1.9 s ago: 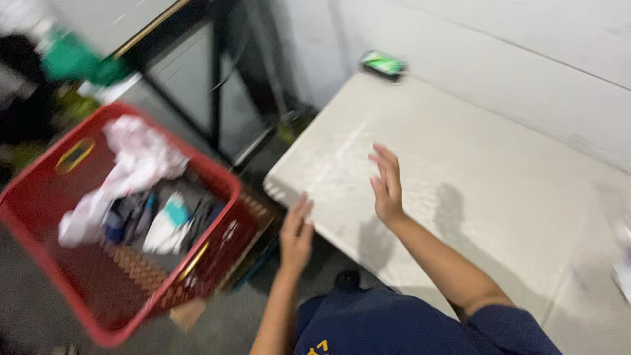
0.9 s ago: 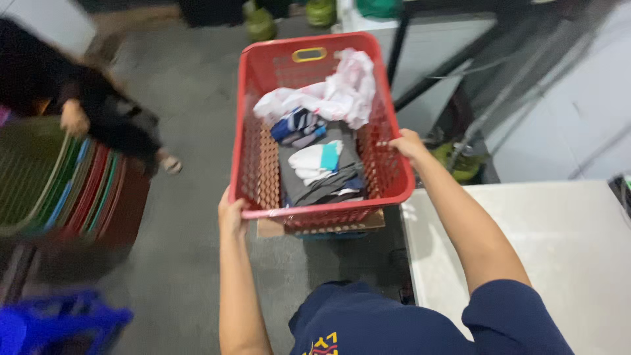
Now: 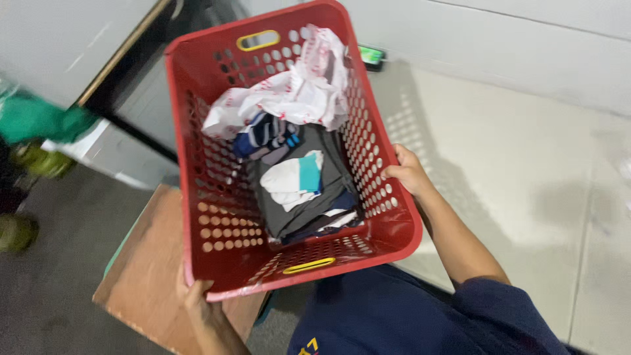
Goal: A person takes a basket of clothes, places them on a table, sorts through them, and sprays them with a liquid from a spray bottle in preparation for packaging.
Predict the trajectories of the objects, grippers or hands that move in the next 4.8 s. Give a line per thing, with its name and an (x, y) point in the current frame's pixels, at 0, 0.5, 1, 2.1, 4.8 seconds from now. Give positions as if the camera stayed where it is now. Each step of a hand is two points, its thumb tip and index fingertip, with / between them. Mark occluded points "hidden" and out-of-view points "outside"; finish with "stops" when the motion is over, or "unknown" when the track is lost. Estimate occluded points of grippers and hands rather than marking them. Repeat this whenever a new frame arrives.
red laundry basket: (291, 158) (284, 158) (271, 178) (306, 116) (306, 116)
white plastic bag with red print: (291, 94) (291, 94) (284, 106) outside outside
white and teal socks: (293, 179) (293, 179) (293, 179) hidden (279, 182)
left hand: (213, 288)/(200, 256) (216, 279)/(199, 250) (218, 286)/(218, 273) outside (257, 174)/(257, 167)
right hand: (384, 178)/(384, 160) (382, 175)/(380, 157) (349, 132)/(357, 122) outside (563, 49)/(600, 22)

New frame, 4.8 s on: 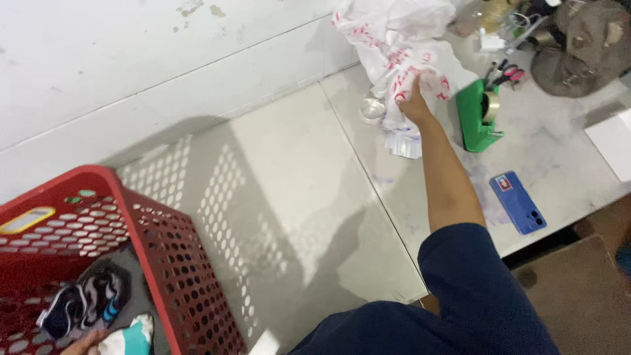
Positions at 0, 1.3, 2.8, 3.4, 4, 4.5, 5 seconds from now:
red laundry basket: (104, 281) (104, 281) (104, 281) (104, 281) (104, 281) (104, 281) outside
white plastic bag with red print: (399, 44) hidden (248, 169) stops
bundle of navy and gray striped socks: (84, 304) (69, 303) (289, 208) (250, 106) (253, 128) stops
white and teal socks: (126, 338) outside (19, 337) (209, 131) (263, 104) (257, 107) (257, 107)
left hand: (82, 353)/(84, 338) outside outside (184, 147)/(201, 134) (285, 129)/(286, 118) (105, 177)/(101, 157) (14, 332)/(12, 319)
right hand: (398, 104)/(420, 74) (104, 323)/(71, 320) (314, 199)/(301, 180) (278, 137)/(260, 124) (343, 228)/(339, 209) (216, 233)/(206, 225) outside

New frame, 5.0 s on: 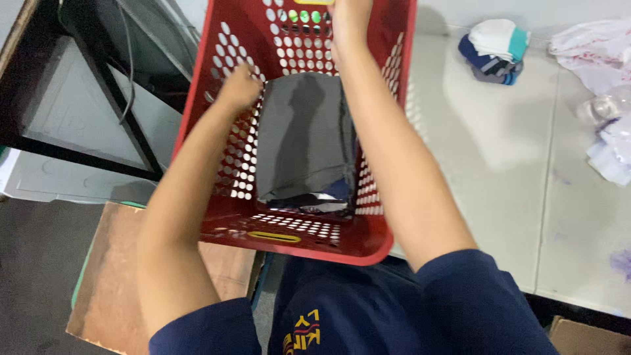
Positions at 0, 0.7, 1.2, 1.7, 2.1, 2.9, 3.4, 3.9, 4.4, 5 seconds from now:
red laundry basket: (296, 128) (282, 116) stops
folded clothes topped by gray shorts: (306, 138) (304, 140) (298, 138) (296, 135) (298, 134) (288, 96) (626, 149) outside (526, 149) (512, 159)
folded clothes topped by navy shorts: hidden hidden hidden hidden hidden (300, 182) outside (564, 201) (505, 227) hidden
folded shirts topped by blue zip polo: hidden hidden hidden hidden hidden hidden hidden (557, 216) (475, 231) hidden
left hand: (258, 85)/(256, 77) (273, 123)/(263, 140) (277, 124)/(261, 132) (276, 121)/(265, 134) (277, 114)/(263, 125) (195, 16)/(224, 30) (621, 6)/(615, 18) (575, 83)/(532, 99) (449, 145)/(425, 149) (292, 237)/(295, 229)
right hand: outside (333, 121)/(353, 140) stops

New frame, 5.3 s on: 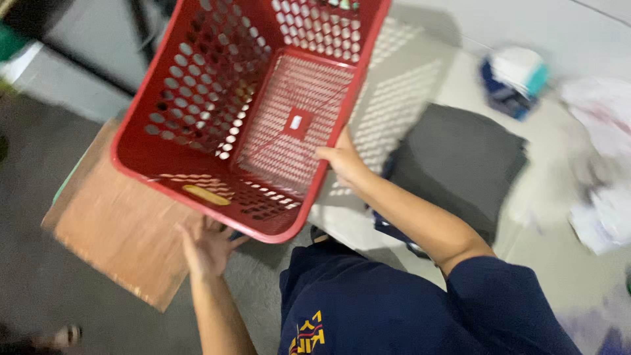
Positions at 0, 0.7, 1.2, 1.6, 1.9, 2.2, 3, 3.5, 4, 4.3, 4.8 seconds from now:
red laundry basket: (256, 108) (64, 193) (257, 218) stops
folded clothes topped by gray shorts: (458, 173) (458, 173) (458, 173) (459, 194) (464, 195) (461, 195) (408, 176) (415, 184) (439, 175) (448, 172) (451, 167)
folded clothes topped by navy shorts: hidden hidden hidden (404, 251) (407, 253) (410, 254) (362, 213) (370, 219) (380, 234) (430, 188) (430, 188)
folded shirts topped by blue zip polo: hidden hidden hidden hidden (428, 267) (433, 269) hidden hidden (407, 240) hidden hidden
left hand: (178, 230)/(212, 208) (142, 262)/(136, 262) (145, 245)/(159, 236) (381, 214)/(375, 196) (389, 203)/(368, 198) (376, 202)/(368, 207) (308, 186)/(303, 186) (386, 206)/(361, 214) (392, 157)/(364, 143) (428, 204)/(430, 187) (434, 241)/(453, 214)
right hand: (317, 160)/(325, 123) (170, 158)/(155, 111) (363, 128)/(361, 114) (519, 257)/(525, 253) (483, 257)/(475, 263) (501, 243)/(493, 249) (440, 234)/(425, 227) (467, 169)/(463, 177) (474, 240)/(466, 246) (462, 234)/(465, 239) (478, 217)/(472, 215)

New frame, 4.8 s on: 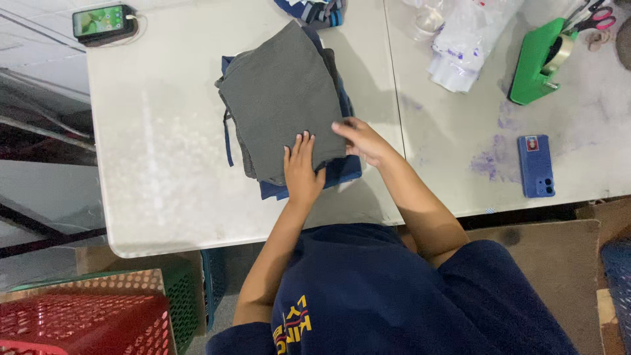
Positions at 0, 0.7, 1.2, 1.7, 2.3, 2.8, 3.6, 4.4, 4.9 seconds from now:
folded clothes topped by gray shorts: (283, 104) (246, 113) (104, 151) (130, 157) (174, 125) stops
folded clothes topped by navy shorts: (330, 173) (330, 173) (330, 173) (330, 173) (263, 116) (269, 114) (165, 130) (68, 144) (118, 159)
left hand: (323, 171)/(313, 141) (253, 204)/(255, 166) (120, 238)/(111, 208) (171, 218)/(169, 203) (263, 174)/(255, 167) (256, 170)/(254, 167) (156, 177)/(205, 152) (44, 189)/(48, 182) (90, 193)/(63, 189)
right hand: (331, 129)/(339, 127) (263, 85)/(276, 60) (98, 115)/(112, 75) (222, 111)/(219, 98) (335, 146)/(352, 140) (315, 139)/(331, 129) (183, 120)/(176, 79) (137, 176)/(145, 147) (179, 206)/(167, 191)

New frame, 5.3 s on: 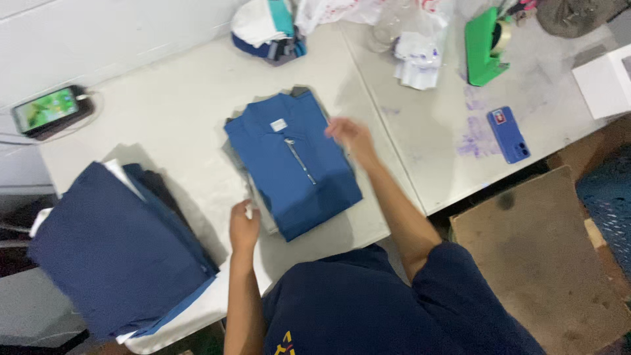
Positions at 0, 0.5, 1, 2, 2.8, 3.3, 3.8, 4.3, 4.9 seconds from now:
white plastic bag with red print: (355, 10) outside (369, 5) (341, 12) (322, 37) (337, 19) (331, 27) stops
green tape dispenser: (486, 47) (486, 47) (486, 47) (486, 47) outside outside (398, 12) stops
clear spray bottle: (385, 35) (385, 35) (385, 35) (385, 35) (385, 35) (385, 35) (385, 35) (380, 50) (380, 171)
left hand: (253, 214)/(244, 206) (271, 211)/(269, 216) (277, 215)/(268, 218) (347, 87)/(342, 64) (353, 59)/(354, 55) (341, 74)/(345, 56) (324, 115)/(326, 101) (268, 212)/(249, 219) (267, 213)/(254, 214)
right hand: (334, 134)/(331, 126) (383, 12)/outside (403, 31)/(414, 20) (469, 59)/(521, 58) outside (427, 3)/outside (416, 50)/(436, 19) (369, 50)/(396, 28) (374, 165)/(372, 146)

